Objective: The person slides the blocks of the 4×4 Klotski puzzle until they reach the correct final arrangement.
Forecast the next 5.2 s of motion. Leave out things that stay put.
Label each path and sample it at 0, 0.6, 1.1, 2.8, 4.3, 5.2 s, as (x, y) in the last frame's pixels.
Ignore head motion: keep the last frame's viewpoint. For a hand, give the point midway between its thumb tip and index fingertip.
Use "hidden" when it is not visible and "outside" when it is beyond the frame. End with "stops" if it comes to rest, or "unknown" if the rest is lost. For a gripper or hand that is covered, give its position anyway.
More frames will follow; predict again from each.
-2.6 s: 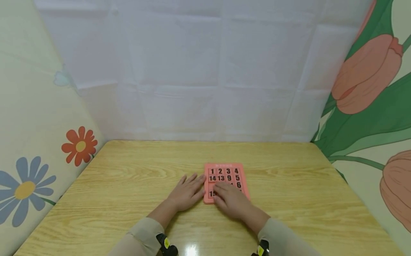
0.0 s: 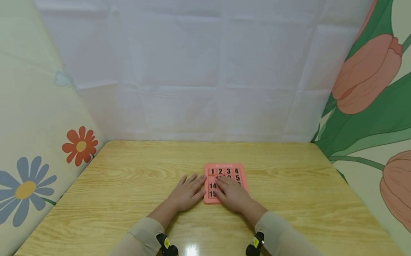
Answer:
pink number 9 tile: (229, 178) (229, 178) (229, 178) hidden (221, 178) (221, 178)
pink number 5 tile: (238, 178) (238, 178) (238, 178) (238, 178) (237, 178) (229, 178)

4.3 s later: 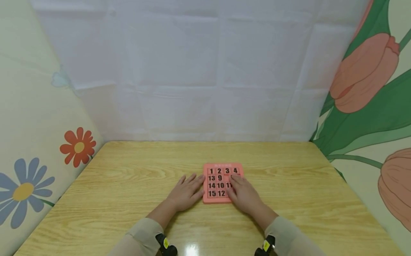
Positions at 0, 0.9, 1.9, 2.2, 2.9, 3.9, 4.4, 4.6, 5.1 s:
right hand: (215, 182) (216, 183) (220, 188) (220, 185) (220, 185) (223, 195) (222, 190) (221, 191) (212, 198)

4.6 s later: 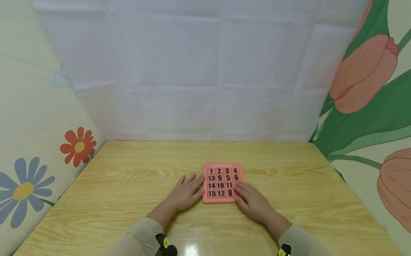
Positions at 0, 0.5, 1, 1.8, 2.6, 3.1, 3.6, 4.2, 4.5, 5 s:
pink number 8 tile: (230, 193) (231, 193) (238, 192) stops
pink number 12 tile: (221, 193) (221, 193) (221, 193) (222, 193) (227, 193) (230, 193) hidden hidden hidden hidden
pink number 15 tile: (212, 193) (212, 193) (212, 193) (212, 193) (212, 193) (212, 193) (212, 194) (216, 194) (220, 194) (222, 193)
right hand: (220, 191) (212, 198) (219, 198) (206, 199) (209, 199) (214, 198) (202, 199) (200, 199) (204, 198) (205, 198)

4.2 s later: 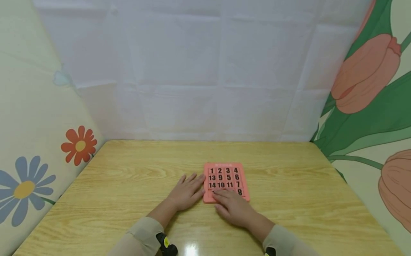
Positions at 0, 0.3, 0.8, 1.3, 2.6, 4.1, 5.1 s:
pink number 14 tile: (212, 185) (212, 185) (212, 185) (212, 185) (212, 193) stops
right hand: (200, 198) (204, 198) (206, 197) (199, 191) (200, 199) (198, 190) unknown

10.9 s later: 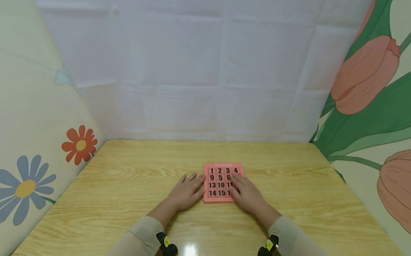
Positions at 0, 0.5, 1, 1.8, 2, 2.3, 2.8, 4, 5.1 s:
right hand: (217, 181) (222, 186) (222, 185) (223, 181) (224, 184) (226, 191) (226, 197) (223, 191) (217, 198)

